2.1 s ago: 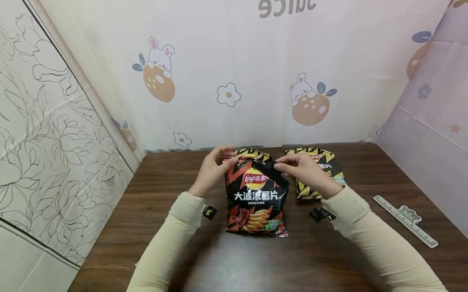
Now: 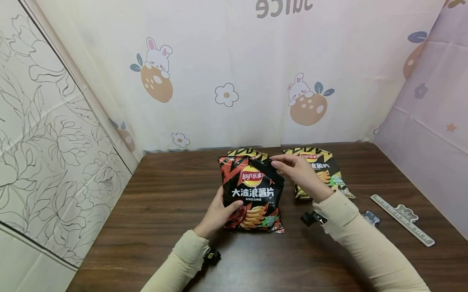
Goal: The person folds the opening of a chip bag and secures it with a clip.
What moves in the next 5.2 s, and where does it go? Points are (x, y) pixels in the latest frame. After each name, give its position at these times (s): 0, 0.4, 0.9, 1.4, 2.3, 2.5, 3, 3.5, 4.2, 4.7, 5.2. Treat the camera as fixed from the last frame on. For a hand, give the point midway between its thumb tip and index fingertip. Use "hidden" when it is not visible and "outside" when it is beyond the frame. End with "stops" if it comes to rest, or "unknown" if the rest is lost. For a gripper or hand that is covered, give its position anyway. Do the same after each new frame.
red and black chip bag with black clip: (252, 195) (252, 195) (250, 194) (245, 194) (226, 191) (221, 189) (212, 185) (204, 183) (198, 178) (195, 176) (195, 174)
left hand: (246, 190) (245, 191) (243, 190) (238, 191) (219, 191) (215, 191) (206, 190) (197, 188) (187, 181) (185, 177) (182, 174)
right hand: (279, 161) (281, 169) (272, 189) (266, 193) (244, 190) (240, 188) (231, 185) (223, 185) (217, 175) stops

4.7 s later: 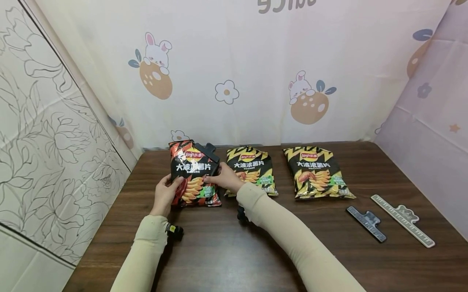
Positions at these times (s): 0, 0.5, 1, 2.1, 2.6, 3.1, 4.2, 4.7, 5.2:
right hand: (216, 175) (215, 172) (212, 173) (213, 173) (212, 173) (212, 173) (244, 164) (266, 164) (275, 163)

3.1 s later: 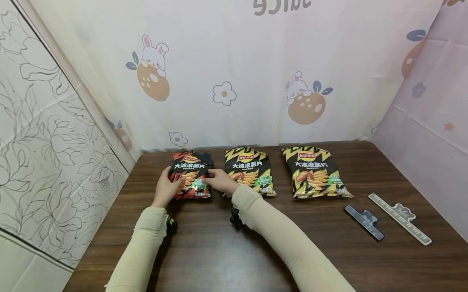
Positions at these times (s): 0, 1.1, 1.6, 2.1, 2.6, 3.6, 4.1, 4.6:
left hand: (183, 171) (207, 170) (222, 171) (231, 171) (236, 170) stops
right hand: (211, 175) (242, 165) (264, 164) (273, 163) stops

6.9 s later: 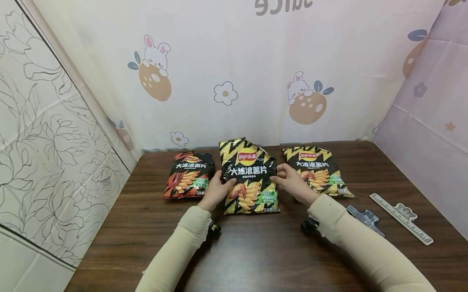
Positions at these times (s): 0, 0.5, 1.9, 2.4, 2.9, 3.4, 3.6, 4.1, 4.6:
yellow and black chip bag: (249, 177) (250, 181) (250, 190) stops
left hand: (239, 174) (241, 180) (240, 189) (240, 189) (240, 189) (238, 188) (236, 188) (231, 182) (221, 160)
right hand: (280, 175) (281, 180) (283, 171) (280, 169) stops

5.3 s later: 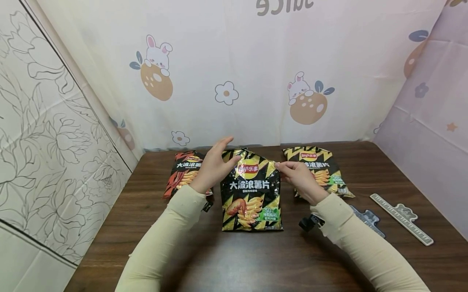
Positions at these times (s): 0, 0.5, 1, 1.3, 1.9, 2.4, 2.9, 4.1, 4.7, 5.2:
left hand: (245, 146) (259, 149) (261, 153) (261, 152) (259, 151) (258, 152) (257, 152) (254, 154) (258, 155) (256, 157)

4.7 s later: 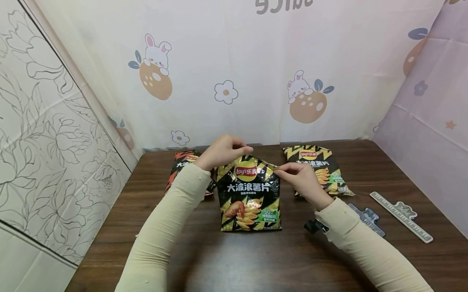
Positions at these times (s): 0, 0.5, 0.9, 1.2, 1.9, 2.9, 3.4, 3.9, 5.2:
right hand: (282, 172) (282, 172) (282, 172) (281, 168) (276, 174) (291, 169) (324, 171) (348, 183) (369, 211)

